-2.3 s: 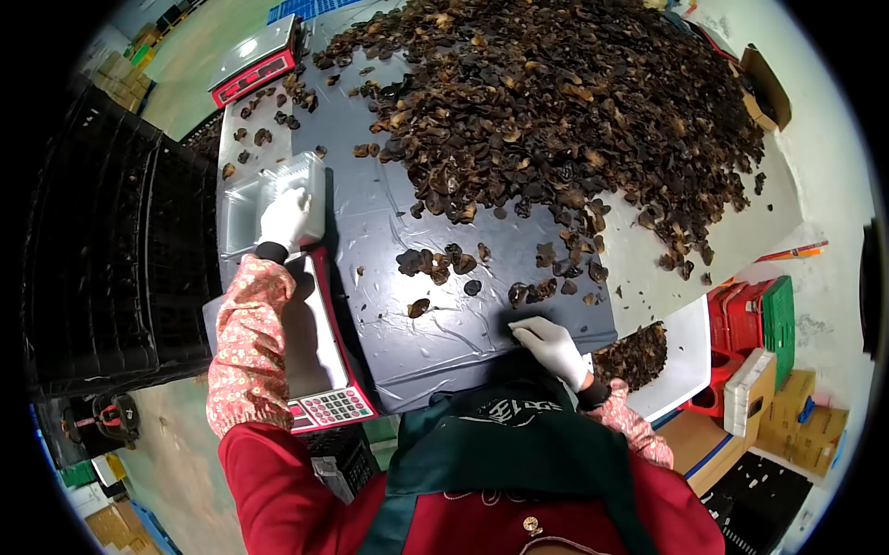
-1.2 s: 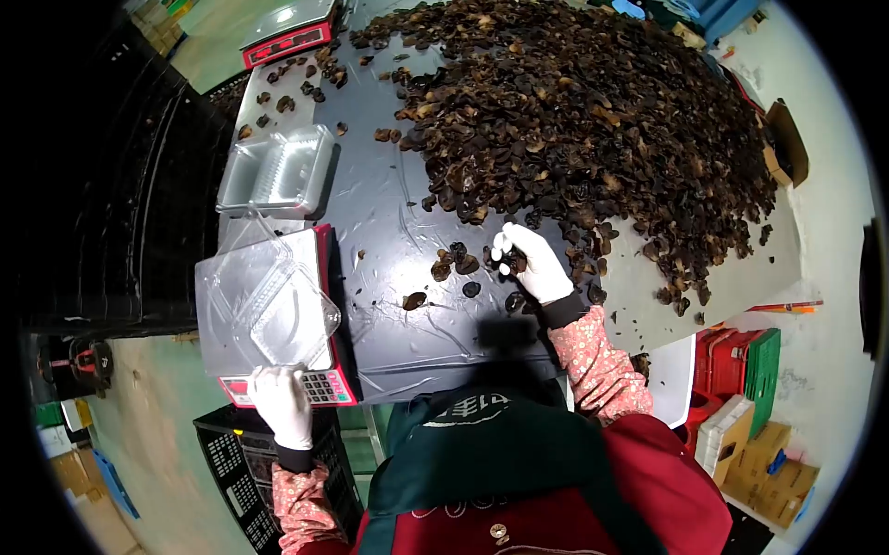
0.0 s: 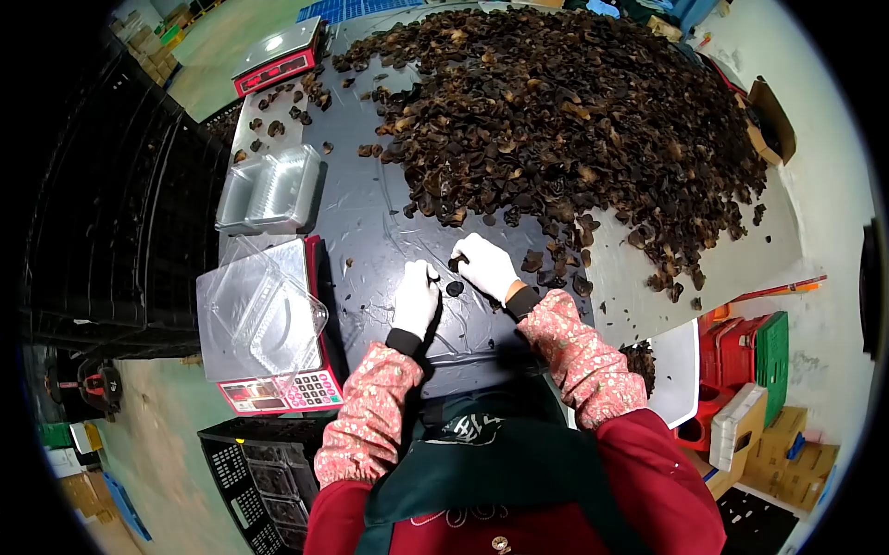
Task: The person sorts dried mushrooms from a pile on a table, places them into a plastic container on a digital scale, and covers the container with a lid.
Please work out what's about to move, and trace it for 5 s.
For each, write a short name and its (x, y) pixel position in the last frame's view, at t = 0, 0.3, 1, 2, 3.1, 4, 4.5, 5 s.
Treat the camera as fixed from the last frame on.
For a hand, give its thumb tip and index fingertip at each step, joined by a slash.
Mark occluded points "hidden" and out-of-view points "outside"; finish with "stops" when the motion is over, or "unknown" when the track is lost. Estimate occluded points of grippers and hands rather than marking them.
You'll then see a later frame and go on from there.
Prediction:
left hand: (431, 279)/(431, 273) (458, 297)/(454, 281) (261, 350)/(243, 321) (526, 262)/(522, 258) (515, 287)/(513, 276) (256, 344)/(249, 330) (236, 365)/(231, 350) (212, 400)/(210, 387)
right hand: (461, 263)/(460, 254) (458, 282)/(459, 277) (260, 347)/(256, 316) (617, 303)/(604, 294) (584, 286)/(585, 274) (598, 281)/(597, 271) (579, 283)/(579, 273) (549, 275)/(543, 266)

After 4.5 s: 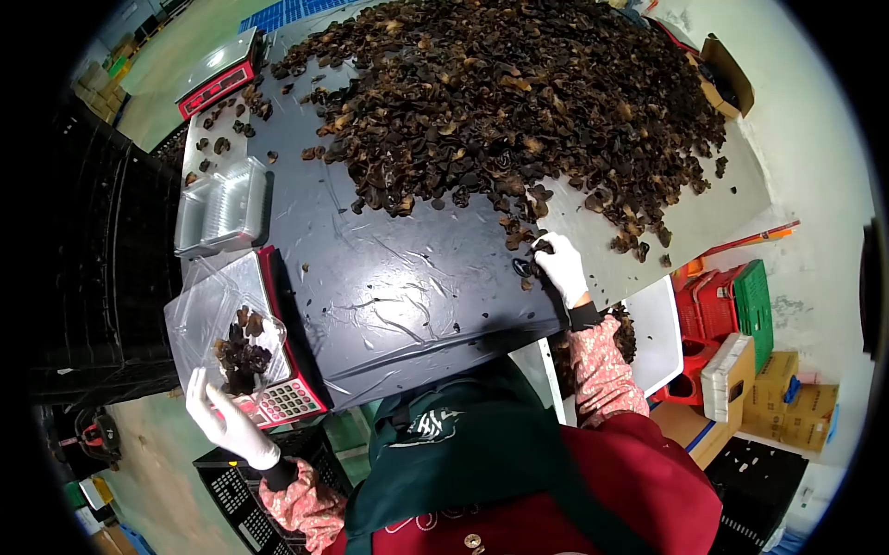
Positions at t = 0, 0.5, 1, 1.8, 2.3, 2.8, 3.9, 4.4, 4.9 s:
left hand: (208, 387)/(201, 372) (193, 426)/(190, 413) (249, 378)/(215, 363) (440, 218)/(450, 191) (420, 248)/(418, 241) (453, 284)/(442, 277) (491, 282)/(488, 268) (483, 244)/(469, 232) (414, 237)/(415, 222)
right hand: (538, 255)/(537, 244) (505, 250)/(497, 242) (231, 357)/(220, 329) (483, 212)/(489, 191) (537, 237)/(536, 234) (494, 245)/(487, 233) (500, 272)/(486, 254) (575, 254)/(569, 242) (510, 193)/(509, 193)

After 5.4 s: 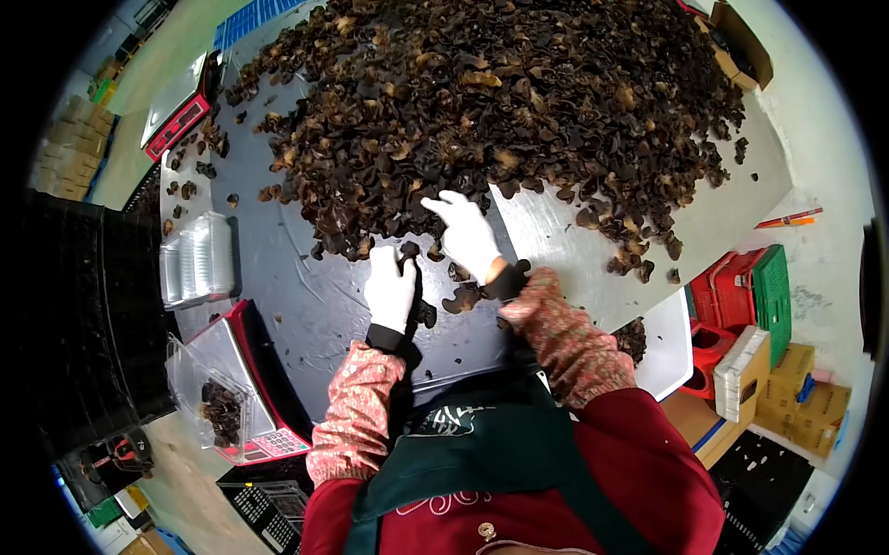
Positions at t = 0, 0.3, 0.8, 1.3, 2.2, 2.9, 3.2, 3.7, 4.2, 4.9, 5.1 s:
left hand: (407, 259)/(395, 257) (354, 306)/(356, 300) (385, 292)/(379, 268) (326, 308)/(324, 306) (355, 318)/(350, 303) (197, 428)/(194, 426) (214, 429)/(204, 422) (202, 436)/(186, 418) (202, 423)/(186, 414) (424, 276)/(418, 266) (400, 288)/(406, 268)
right hand: (448, 223)/(425, 200) (427, 314)/(393, 303) (510, 283)/(493, 275) (386, 282)/(390, 271) (393, 315)/(379, 290) (386, 312)/(373, 294) (326, 328)/(325, 316) (215, 447)/(198, 430) (433, 298)/(446, 268) (507, 270)/(500, 259) (511, 279)/(503, 272)

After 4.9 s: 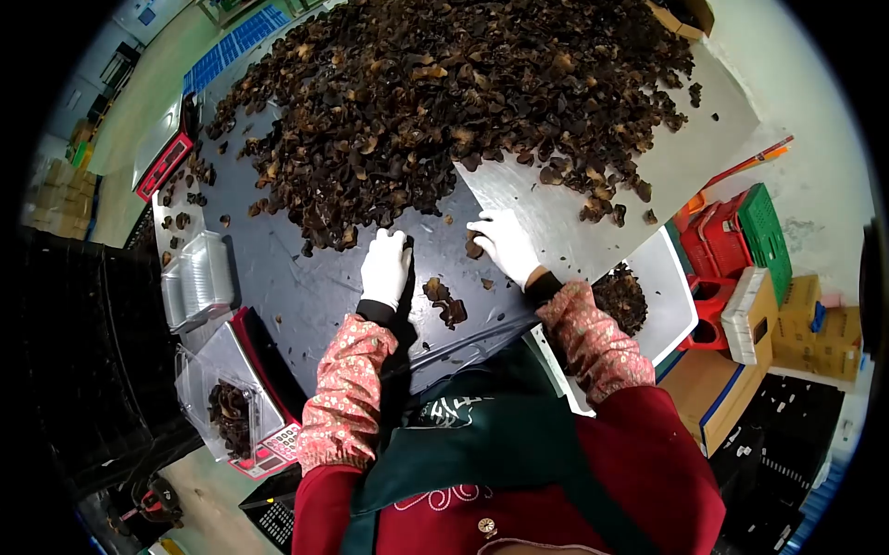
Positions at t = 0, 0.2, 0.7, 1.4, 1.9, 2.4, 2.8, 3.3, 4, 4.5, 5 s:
left hand: (408, 251)/(400, 242) (385, 261)/(387, 241) (391, 301)/(384, 301) (360, 293)/(350, 295) (516, 312)/(515, 299) (413, 333)/(425, 334) (356, 374)/(371, 368) (202, 460)/(194, 453) (231, 416)/(192, 411) (229, 422)/(195, 411) (223, 420)/(191, 415)
right hand: (483, 232)/(474, 222) (488, 239)/(479, 234) (463, 282)/(449, 266) (431, 269)/(428, 260) (598, 237)/(583, 229) (448, 223)/(451, 218) (609, 265)/(610, 255) (197, 400)/(197, 393) (203, 405)/(191, 396) (228, 403)/(204, 401) (231, 360)/(217, 352)

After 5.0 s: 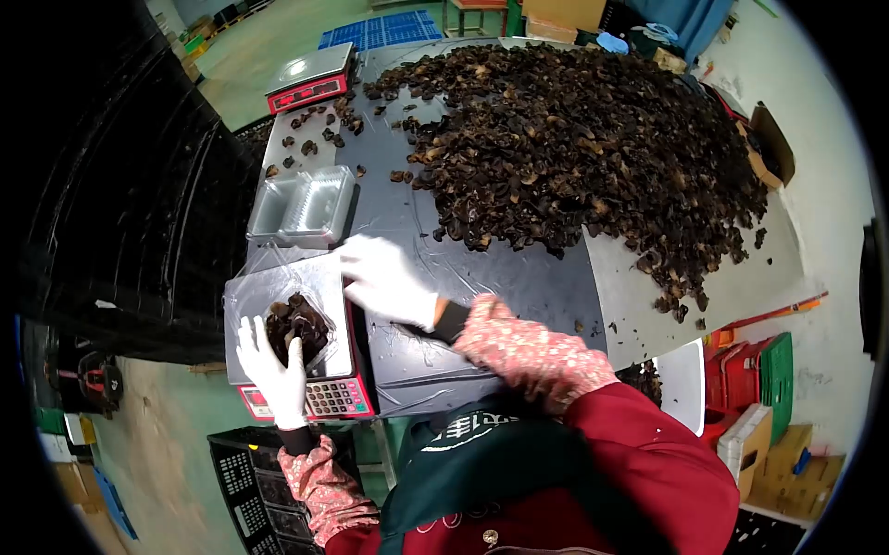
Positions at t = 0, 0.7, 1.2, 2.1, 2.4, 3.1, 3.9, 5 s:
brown dried mushroom piece: hidden hidden hidden (313, 305) (431, 299) (636, 345) hidden hidden
left hand: (288, 341)/(256, 316) (479, 353)/(476, 342) (363, 379)/(371, 369) (254, 349)/(250, 353) (247, 353)/(233, 345) (469, 301)/(470, 286) (464, 333)/(463, 328) (308, 407)/(311, 393)
right hand: (353, 285)/(340, 270) (540, 282)/(531, 277) (502, 293)/(492, 285) (323, 302)/(328, 300) (440, 296)/(442, 297) (641, 349)/(642, 349) (500, 305)/(505, 301) (300, 315)/(300, 297)

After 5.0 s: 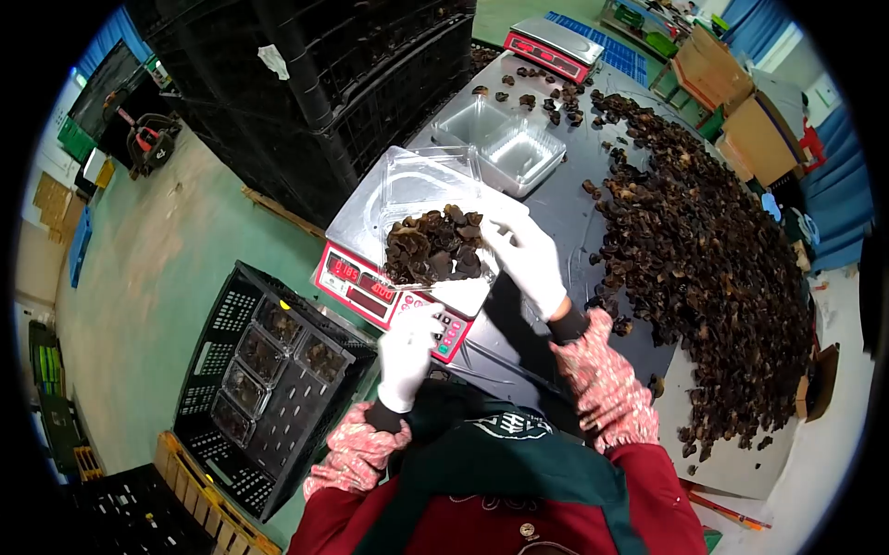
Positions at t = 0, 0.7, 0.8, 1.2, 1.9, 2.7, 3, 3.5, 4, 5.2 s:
clear plastic clamshell container: (433, 225) (433, 225) (433, 225) (433, 225) (436, 226) (446, 246) (442, 250) (442, 250) (411, 280) hidden
brown dried mushroom piece: hidden (516, 268) (516, 303) (581, 334) hidden hidden hidden hidden hidden hidden
left hand: (424, 320)/(435, 309) (474, 320)/(483, 303) (511, 319)/(513, 301) (535, 361)/(541, 334) (386, 272)/(385, 255) (396, 278)/(395, 258) (398, 282)/(395, 257) (328, 374)/(339, 366) (391, 331)/(392, 313) (384, 204)/(394, 225)
right hand: (487, 237)/(494, 221) (525, 261)/(516, 262) (524, 304)/(517, 300) (590, 333)/(585, 327) (494, 189)/(503, 179) (503, 269)/(497, 290) (501, 278)/(495, 289) (598, 295)/(583, 299) (404, 259)/(419, 237) (543, 358)/(541, 352)

